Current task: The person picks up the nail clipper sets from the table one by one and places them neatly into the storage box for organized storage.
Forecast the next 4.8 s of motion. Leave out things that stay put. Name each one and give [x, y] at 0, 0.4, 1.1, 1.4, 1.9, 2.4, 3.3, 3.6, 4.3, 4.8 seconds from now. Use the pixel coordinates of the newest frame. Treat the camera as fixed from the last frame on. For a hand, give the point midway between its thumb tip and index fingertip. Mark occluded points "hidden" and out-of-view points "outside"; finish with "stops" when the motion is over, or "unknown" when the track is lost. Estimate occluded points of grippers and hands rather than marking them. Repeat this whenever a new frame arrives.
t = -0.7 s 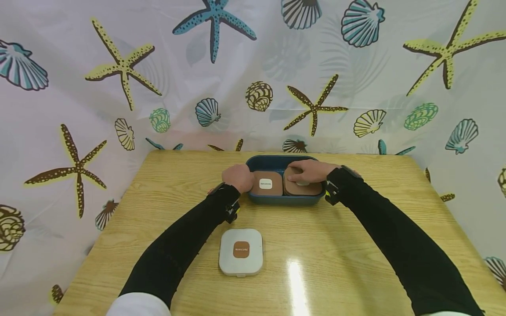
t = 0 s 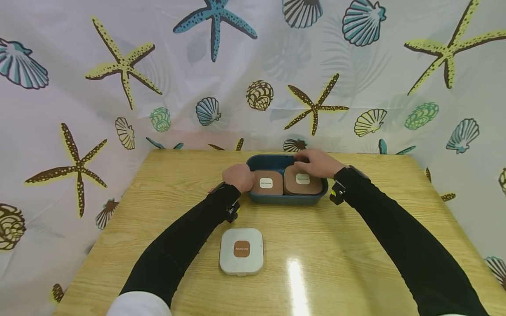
white nail clipper case with brown label: [242, 251] [242, 251] [242, 251] [242, 251] [242, 251] [242, 251] [242, 251] [242, 251] [241, 248] [249, 219]
left hand: [251, 177] [251, 177] [251, 177] [251, 177] [250, 175] [246, 177] [257, 224] [258, 242] [258, 244] [264, 217]
right hand: [293, 162] [317, 157] [319, 172] stops

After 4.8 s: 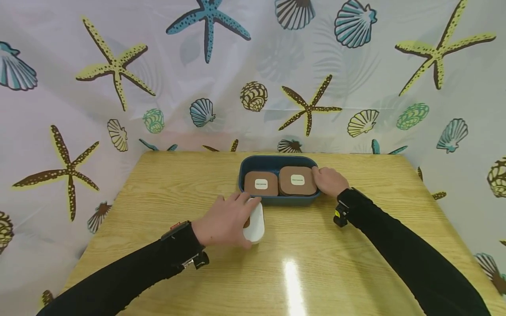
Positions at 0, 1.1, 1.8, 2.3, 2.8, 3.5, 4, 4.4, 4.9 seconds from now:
white nail clipper case with brown label: [244, 220] [258, 175] [261, 180] stops
left hand: [258, 218] [272, 171] [274, 177] [275, 180] [278, 179] [289, 178] [288, 178] [288, 177] [256, 159]

